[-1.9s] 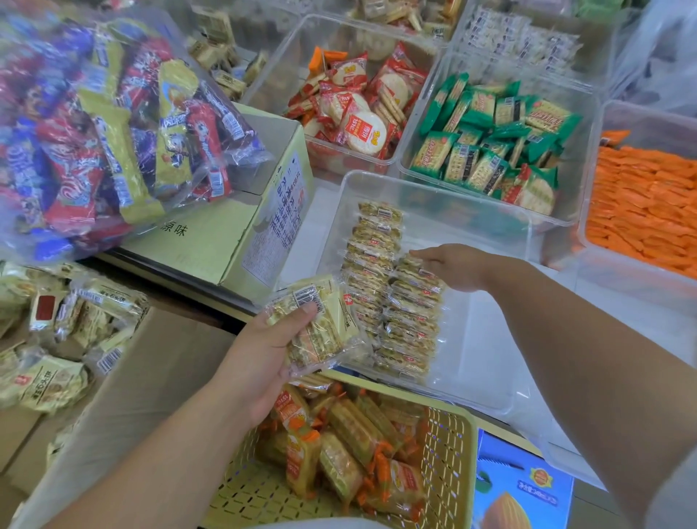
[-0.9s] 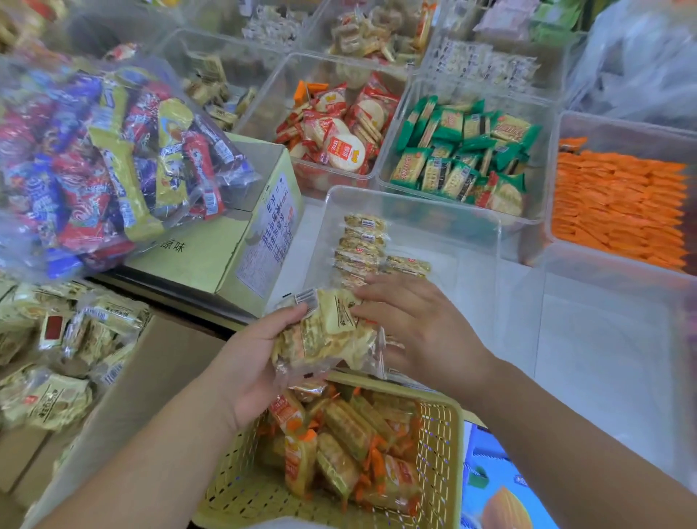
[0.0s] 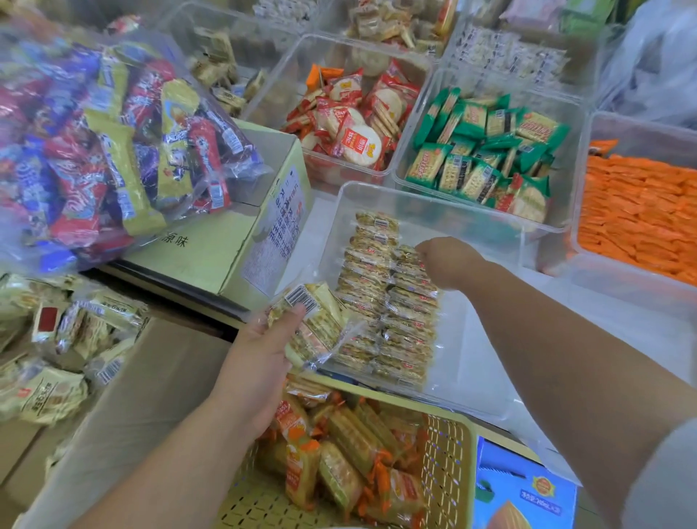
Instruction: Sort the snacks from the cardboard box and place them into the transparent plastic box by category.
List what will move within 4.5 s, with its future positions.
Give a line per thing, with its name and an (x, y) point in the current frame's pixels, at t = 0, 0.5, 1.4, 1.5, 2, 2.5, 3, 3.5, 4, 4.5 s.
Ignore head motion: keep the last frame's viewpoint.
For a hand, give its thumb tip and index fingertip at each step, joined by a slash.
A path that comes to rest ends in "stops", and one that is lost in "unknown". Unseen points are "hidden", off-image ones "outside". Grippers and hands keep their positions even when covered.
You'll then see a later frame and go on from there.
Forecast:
clear-wrapped pale cracker packet: (311, 323) (328, 318) (441, 229) (438, 231) (417, 247) (424, 247) stops
left hand: (302, 300)/(300, 292) (294, 348)/(332, 308) (348, 337)/(300, 275) (349, 344)/(300, 280) (346, 341)/(305, 277) (346, 341)/(303, 278) (128, 429)/(123, 379) outside outside outside
right hand: (441, 262)/(431, 269) (399, 271)/(385, 262) (452, 249)/(447, 221) (449, 243)/(442, 223) (422, 242)/(415, 241) (418, 243)/(432, 231) (229, 352)/(247, 313) outside/(25, 438) (3, 474)/(46, 451) (3, 469)/(52, 454)

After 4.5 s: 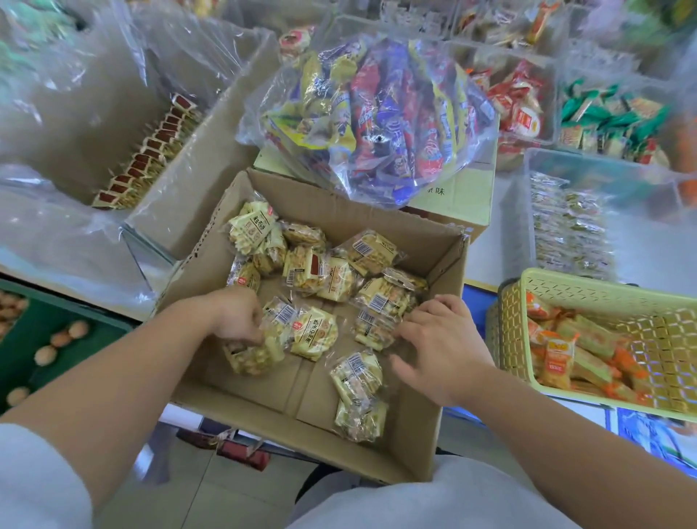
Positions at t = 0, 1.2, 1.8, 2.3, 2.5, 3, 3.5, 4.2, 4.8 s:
clear-wrapped pale cracker packet: (314, 333) (334, 325) (449, 322) (678, 314) outside outside outside outside (597, 183)
clear-wrapped pale cracker packet: (279, 320) hidden hidden hidden (648, 320) (636, 297) (648, 290) (604, 245) (568, 239)
clear-wrapped pale cracker packet: (253, 352) (303, 352) (436, 358) (606, 365) outside (660, 328) (668, 306) (624, 266) (588, 264)
left hand: (259, 340)/(243, 339) (337, 340)/(313, 303) (481, 350)/(409, 299) (605, 274)/(621, 281) (655, 272)/(655, 289) (641, 297)/(654, 269) (659, 270)/(660, 240) (604, 237)/(618, 214) (558, 237)/(569, 214)
right hand: (389, 352)/(402, 347) (391, 349)/(403, 348) (466, 370)/(468, 272) outside/(692, 285) outside outside outside outside (602, 186)/(597, 185)

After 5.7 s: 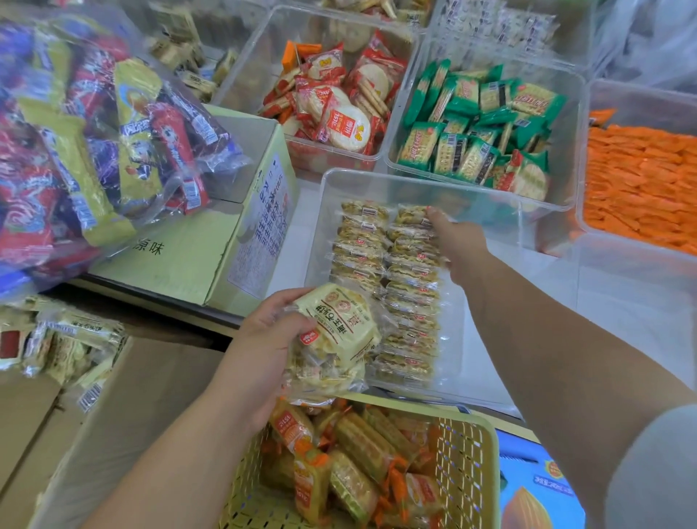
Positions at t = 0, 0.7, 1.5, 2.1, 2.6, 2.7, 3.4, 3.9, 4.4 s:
clear-wrapped pale cracker packet: (335, 325) (343, 312) (410, 406) (469, 340) (446, 359) (444, 359) (444, 369) hidden hidden
clear-wrapped pale cracker packet: (322, 373) (331, 357) (368, 465) (335, 406) (323, 399) (323, 399) (336, 383) (400, 377) (393, 387)
left hand: (311, 323)/(323, 294) (323, 311)/(332, 284) (450, 493)/(398, 377) (335, 412)/(328, 372) (324, 396)/(313, 355) (323, 395)/(308, 354) (314, 396)/(317, 359) (355, 382)/(371, 378) (384, 398)/(381, 399)
right hand: (430, 205)/(442, 233) (431, 198)/(445, 226) (380, 468)/(401, 358) (491, 364)/(467, 347) (469, 370)/(471, 374) (464, 366)/(475, 377) (443, 365)/(460, 361) (437, 383)/(420, 366) (382, 494)/(391, 381)

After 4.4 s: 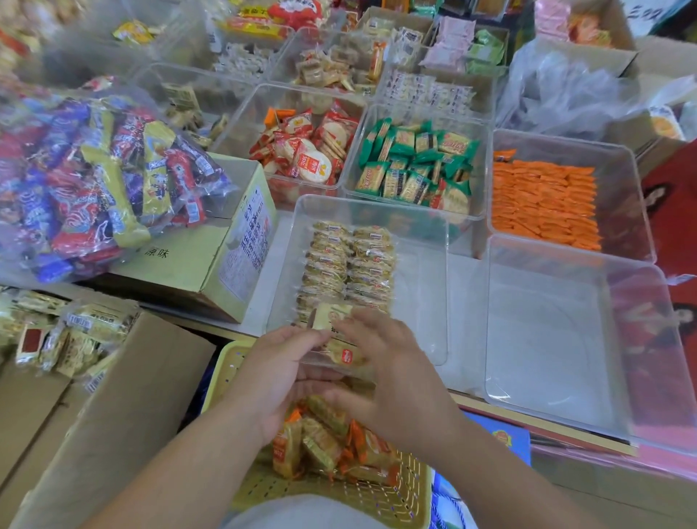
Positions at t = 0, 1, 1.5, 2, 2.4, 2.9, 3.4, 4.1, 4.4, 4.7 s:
clear-wrapped pale cracker packet: (340, 336) (399, 335) (395, 341) (401, 338) (401, 338) (401, 338) hidden hidden hidden hidden
clear-wrapped pale cracker packet: hidden hidden hidden hidden hidden hidden hidden (69, 477) (69, 477) (57, 493)
left hand: (330, 337)/(329, 339) (329, 343)/(276, 305) (328, 344)/(276, 295) (317, 277)/(276, 245) (310, 269)/(288, 233) (306, 268)/(288, 233) (280, 280)/(269, 249) outside outside outside
right hand: (325, 392)/(333, 320) (426, 331)/(420, 337) (390, 333)/(395, 339) (411, 238)/(410, 244) (394, 230)/(388, 236) (380, 240)/(388, 229) (372, 240)/(404, 228) outside/(39, 436) (17, 464)/(62, 431) (59, 477)/(69, 448)

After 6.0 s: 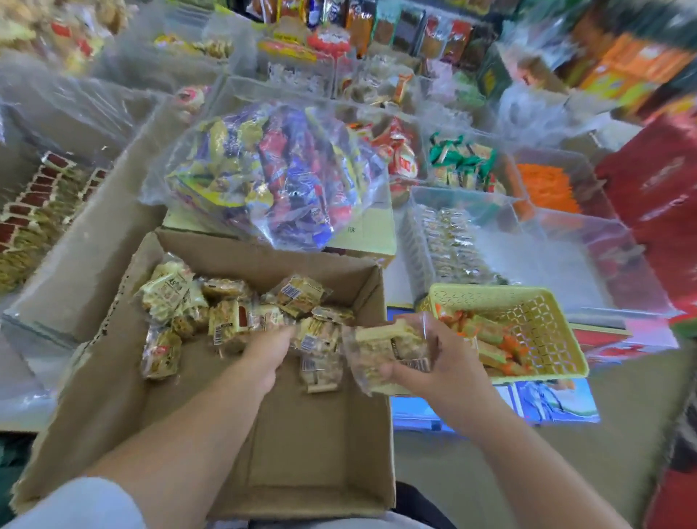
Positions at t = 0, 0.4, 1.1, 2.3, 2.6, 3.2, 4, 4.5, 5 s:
clear-wrapped pale cracker packet: (390, 352) (439, 369) (536, 304) (605, 261) (569, 260) (507, 261) (493, 279) hidden hidden
clear-wrapped pale cracker packet: (270, 320) (277, 323) (412, 327) (530, 273) (509, 271) (479, 256) (480, 255) (499, 257) (564, 261)
left hand: (301, 322)/(286, 335) (321, 333)/(307, 336) (457, 337)/(408, 318) (560, 263)/(523, 263) (535, 255)/(492, 258) (490, 249)/(462, 244) (485, 251)/(458, 243) (498, 246)/(487, 247) (527, 245)/(527, 253)
right hand: (378, 369)/(389, 328) (435, 375)/(439, 343) (561, 309)/(499, 285) (614, 273)/(622, 254) (583, 274)/(584, 256) (521, 250)/(505, 253) (492, 272)/(487, 276) (521, 277)/(506, 230) (589, 266)/(568, 247)

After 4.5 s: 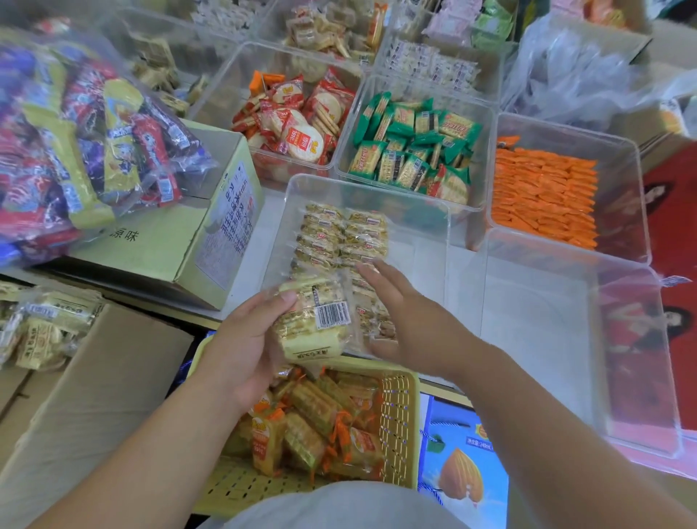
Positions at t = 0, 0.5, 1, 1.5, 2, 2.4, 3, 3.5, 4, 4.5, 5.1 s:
clear-wrapped pale cracker packet: (314, 314) (382, 359) (407, 384) (381, 376) (414, 281) (394, 303) (388, 301) (410, 310) (410, 310) (410, 310) hidden
clear-wrapped pale cracker packet: hidden (333, 386) (359, 434) (343, 420) (319, 327) (315, 331) (305, 321) (366, 350) (362, 333) (421, 274) (394, 292)
left hand: (298, 299)/(309, 292) (321, 313)/(342, 321) (369, 371)/(368, 347) (366, 348)/(361, 342) (307, 307)/(307, 289) (300, 316)/(299, 298) (282, 315)/(296, 311) (309, 306)/(349, 351) (340, 338)/(333, 346) (379, 339)/(355, 285) (325, 319)/(259, 261)
right hand: (364, 347)/(354, 267) (400, 383)/(383, 334) (428, 373)/(405, 367) (403, 397)/(376, 363) (444, 284)/(417, 267) (419, 302)/(413, 306) (388, 293)/(397, 300) (389, 367)/(394, 349) (418, 354)/(414, 345) (422, 274)/(420, 258) (414, 289)/(415, 295)

